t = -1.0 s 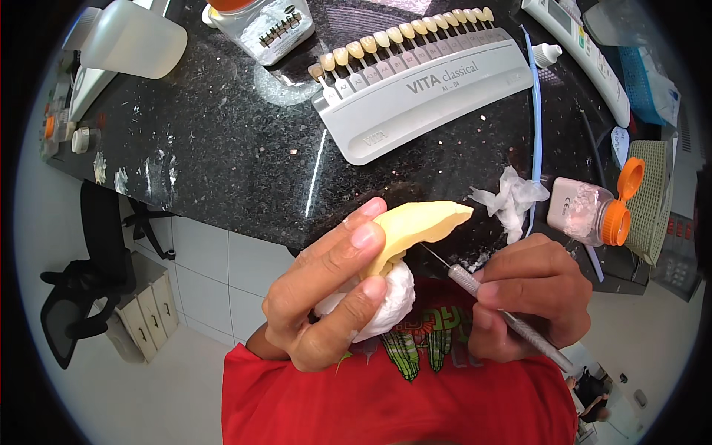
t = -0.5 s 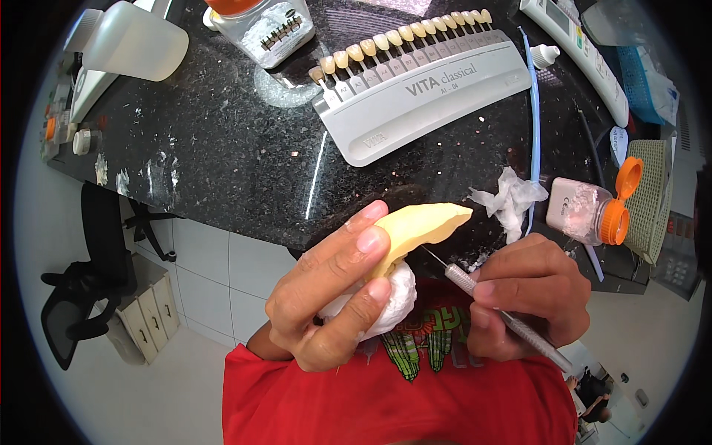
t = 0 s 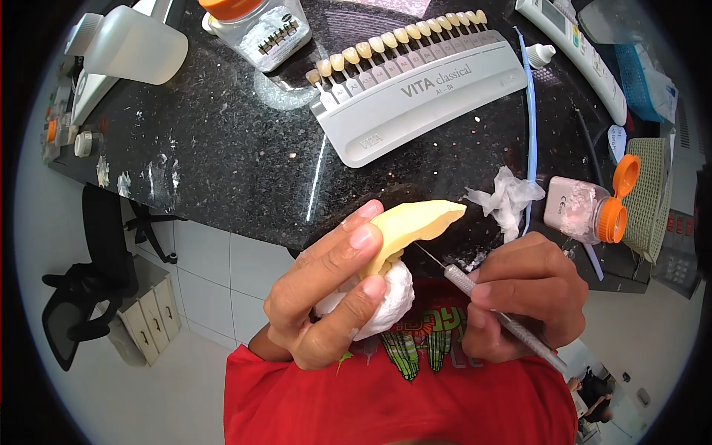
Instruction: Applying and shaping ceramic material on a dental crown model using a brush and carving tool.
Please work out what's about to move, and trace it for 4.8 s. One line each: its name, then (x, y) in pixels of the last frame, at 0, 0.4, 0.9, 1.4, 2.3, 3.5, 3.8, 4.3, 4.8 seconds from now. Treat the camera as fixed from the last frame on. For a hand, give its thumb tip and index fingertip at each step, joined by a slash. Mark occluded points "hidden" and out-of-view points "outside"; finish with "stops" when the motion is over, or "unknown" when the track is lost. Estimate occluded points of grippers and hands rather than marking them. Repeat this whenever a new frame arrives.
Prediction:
yellow dental model with blue crown: (405, 227) (406, 229) (405, 228) (497, 311) (636, 328) (631, 356) (630, 359) (629, 355) (628, 366)
metal carving knife: (492, 307) (490, 309) (502, 314) (599, 289) (646, 327) hidden (645, 399) (644, 401) (652, 379)
crumpled white tissue wad: (386, 300) (387, 301) (386, 302) (374, 363) (597, 367) (590, 389) (587, 391) (593, 380) (567, 405)
left hand: (399, 273)/(371, 270) (397, 279)/(377, 270) (400, 275)/(371, 267) (460, 346)/(422, 303) (632, 378)/(635, 262) (621, 389)/(633, 310) (619, 391)/(628, 320) (620, 391)/(636, 296) (596, 362)/(639, 356)
right hand: (463, 302)/(483, 287) (458, 300)/(476, 286) (481, 309)/(500, 299) (516, 313)/(567, 262) (659, 345)/(667, 267) (624, 407)/(652, 383) (614, 389)/(650, 385) (617, 393)/(650, 387) (599, 403)/(654, 369)

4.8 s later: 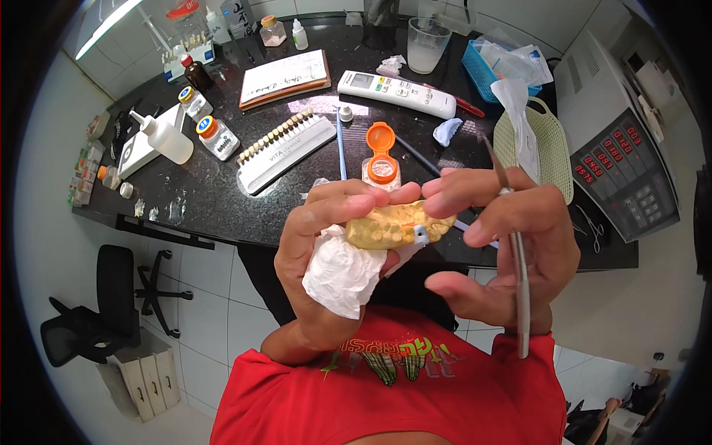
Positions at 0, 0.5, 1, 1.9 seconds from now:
metal carving knife: (517, 245) (496, 241) (500, 240) (506, 236)
left hand: (408, 261)/(361, 196) (407, 268)/(359, 212) (415, 268)/(370, 215) (418, 264)/(377, 205)
right hand: (425, 294)/(478, 223) (412, 266)/(462, 229) (416, 266)/(467, 230) (425, 259)/(474, 225)

